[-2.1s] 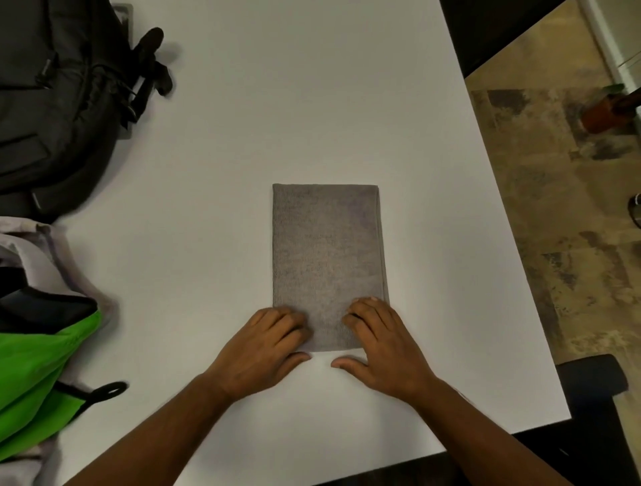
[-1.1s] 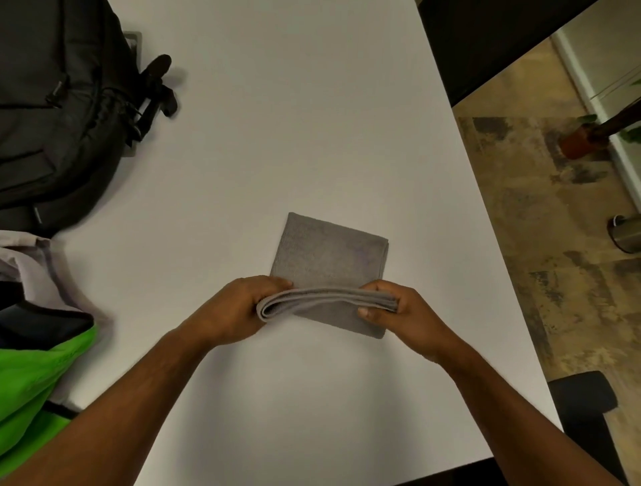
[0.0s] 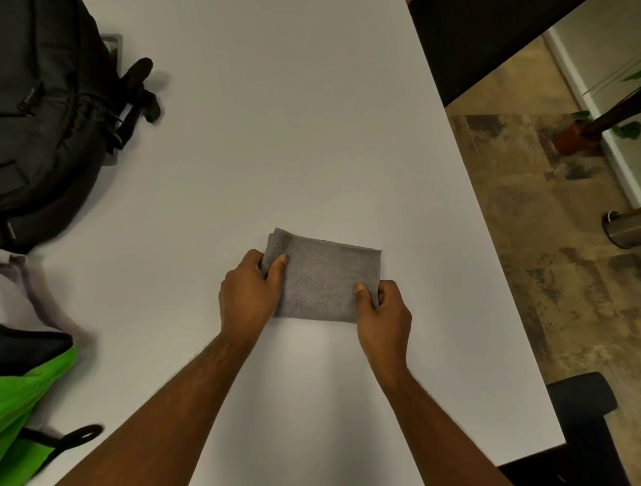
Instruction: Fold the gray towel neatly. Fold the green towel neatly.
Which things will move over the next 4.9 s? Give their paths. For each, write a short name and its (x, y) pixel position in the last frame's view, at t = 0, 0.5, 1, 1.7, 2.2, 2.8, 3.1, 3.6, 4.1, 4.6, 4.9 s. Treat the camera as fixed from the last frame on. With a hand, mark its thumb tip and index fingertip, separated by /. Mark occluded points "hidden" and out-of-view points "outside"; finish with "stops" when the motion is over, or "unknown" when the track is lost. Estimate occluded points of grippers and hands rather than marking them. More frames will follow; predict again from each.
gray towel: (320, 281) (318, 280) (315, 275) (316, 272) (311, 280) (317, 284) (377, 287) (459, 313) (461, 315) (449, 320) (449, 320)
left hand: (281, 254)/(266, 278) (281, 260)/(258, 254) (312, 273)/(307, 241) (313, 274)/(306, 240) (300, 275)/(290, 235) (251, 289)/(248, 255) (252, 292)/(248, 256) (252, 292)/(248, 257) (254, 293)/(249, 256) (183, 333)/(165, 286) (56, 372)/(21, 326)
right hand: (361, 285)/(374, 307) (355, 284)/(381, 268) (321, 275)/(329, 242) (322, 273)/(338, 242) (323, 273)/(345, 243) (301, 296)/(301, 259) (356, 283)/(373, 254) (438, 296)/(466, 281) (437, 296)/(467, 283) (275, 314)/(299, 279) (103, 354)/(117, 307)

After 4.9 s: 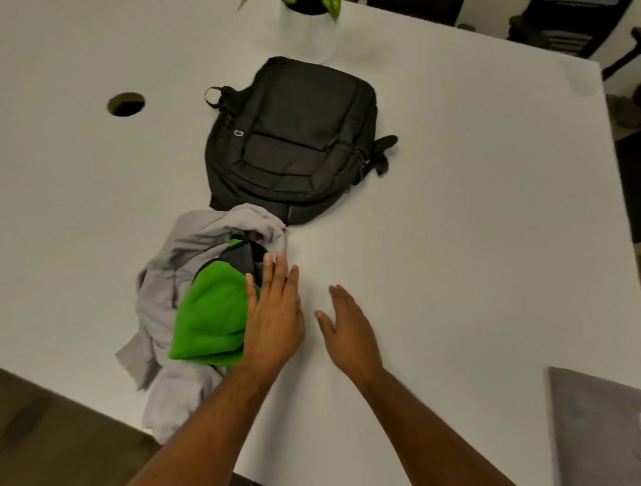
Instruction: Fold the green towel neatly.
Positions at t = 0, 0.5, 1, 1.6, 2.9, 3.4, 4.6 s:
green towel with black trim: (215, 306) (253, 304) (321, 330) (448, 197) (393, 306) (394, 338) (394, 320)
left hand: (294, 307)/(291, 270) (231, 292)/(220, 267) (335, 270)/(357, 257) (437, 84)/(457, 36) (323, 363)/(337, 344) (316, 377)/(315, 379) (354, 247)/(352, 245)
right hand: (320, 310)/(332, 285) (275, 319)/(277, 313) (354, 337)/(358, 329) (628, 226)/(626, 233) (500, 433)/(498, 416) (509, 464)/(496, 455) (518, 316)/(510, 311)

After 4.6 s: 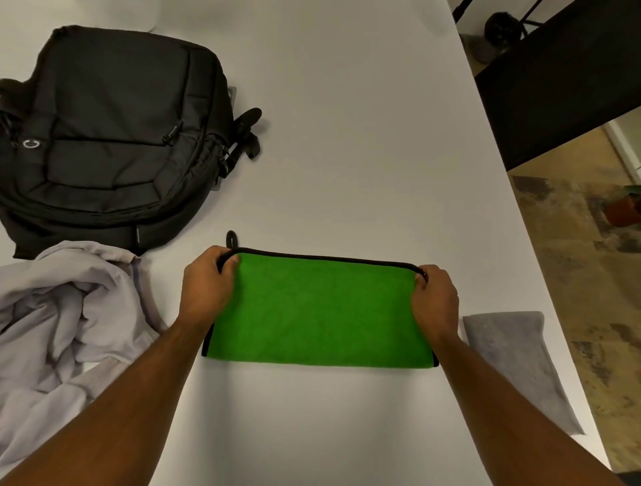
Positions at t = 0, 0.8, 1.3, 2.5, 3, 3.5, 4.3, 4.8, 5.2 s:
green towel with black trim: (320, 309) (320, 312) (323, 312) (322, 320) (296, 312) stops
left hand: (234, 256)/(234, 253) (255, 300)/(238, 264) (247, 298)/(228, 264) (292, 272)/(310, 279) (255, 297)/(262, 289) (257, 290)/(247, 267) (292, 292)/(294, 271) (279, 300)/(266, 265) (263, 294)/(243, 262)
right hand: (425, 278)/(418, 274) (384, 300)/(400, 272) (414, 304)/(436, 290) (353, 300)/(357, 281) (246, 348)/(254, 326) (294, 333)/(311, 296) (291, 306)/(304, 271) (312, 300)/(330, 268) (321, 298)/(342, 269)

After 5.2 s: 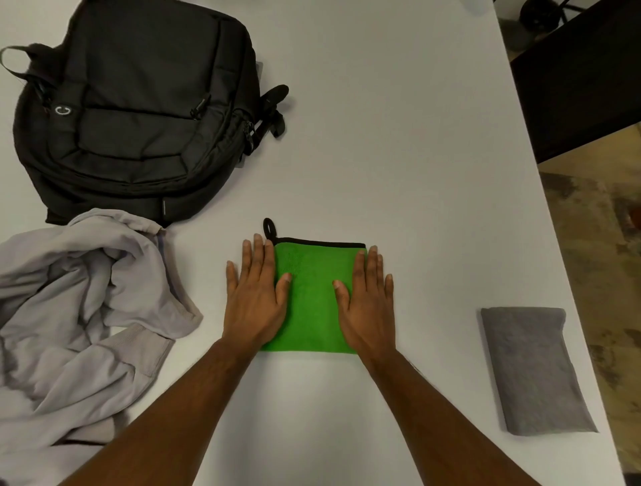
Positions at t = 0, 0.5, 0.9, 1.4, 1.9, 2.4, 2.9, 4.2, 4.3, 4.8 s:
green towel with black trim: (314, 296) (315, 297) (315, 299) (330, 310) (339, 315) (377, 329) (417, 347) (404, 345) stops
left hand: (285, 273)/(266, 241) (295, 292)/(279, 255) (283, 291)/(268, 262) (298, 301)/(277, 267) (315, 293)/(288, 285) (349, 293)/(335, 287) (391, 312)/(377, 310) (404, 303)/(393, 314) (401, 301)/(391, 315) (435, 336)/(439, 322)
right hand: (341, 280)/(363, 254) (339, 297)/(361, 267) (339, 304)/(370, 278) (352, 316)/(371, 310) (360, 318)/(380, 309) (414, 329)/(431, 312) (458, 350)/(472, 335) (393, 366)/(400, 343) (392, 362)/(403, 334) (360, 359)/(383, 333)

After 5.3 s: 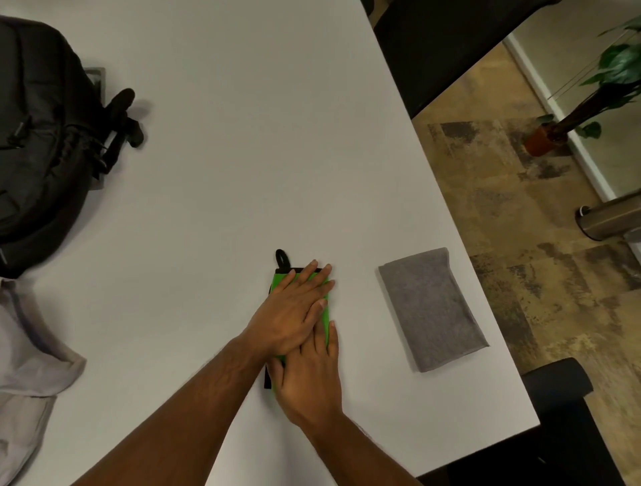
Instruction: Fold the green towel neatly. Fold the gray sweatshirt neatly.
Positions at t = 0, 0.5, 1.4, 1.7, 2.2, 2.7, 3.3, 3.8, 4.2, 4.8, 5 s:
green towel with black trim: (302, 323) (323, 352) (486, 310) (479, 301) (476, 293) (430, 337) stops
light gray sweatshirt: (26, 369) (26, 369) (26, 369) (26, 369) (26, 369) (26, 369) (26, 369) (26, 369) outside outside outside
left hand: (322, 299)/(333, 278) (331, 303)/(307, 286) (454, 287)/(455, 260) (445, 294)/(448, 262) (443, 291)/(447, 260) (428, 309)/(436, 273) (231, 341)/(220, 299) (21, 412)/outside outside outside (37, 352)/(31, 333)
right hand: (271, 346)/(289, 316) (315, 371)/(342, 367) (456, 332)/(483, 307) (435, 329)/(454, 301) (423, 327)/(450, 300) (425, 332)/(457, 300) (278, 364)/(300, 326) (55, 405)/(85, 346) outside (60, 317)/(57, 313) (160, 288)/(148, 278)

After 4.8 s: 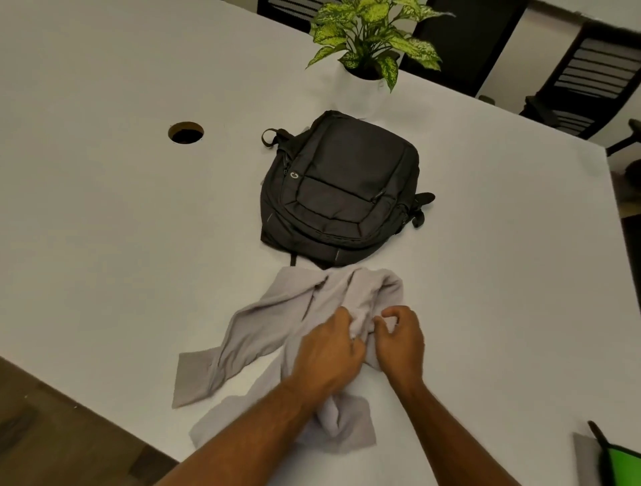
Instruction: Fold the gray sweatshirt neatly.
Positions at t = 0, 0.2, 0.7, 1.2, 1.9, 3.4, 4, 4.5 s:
light gray sweatshirt: (306, 346) (342, 350) (385, 342) (447, 275) (493, 282) (401, 377) (405, 378) (392, 375)
left hand: (359, 330)/(351, 317) (391, 337)/(384, 322) (348, 289)/(356, 276) (389, 175)/(392, 180) (347, 165)/(363, 158) (366, 394)/(365, 365) (388, 439)/(387, 418) (282, 384)/(299, 374)
right hand: (379, 318)/(383, 315) (447, 340)/(447, 331) (571, 364)/(562, 342) outside outside outside/(539, 485) (458, 362)/(476, 330) (436, 347)/(461, 321)

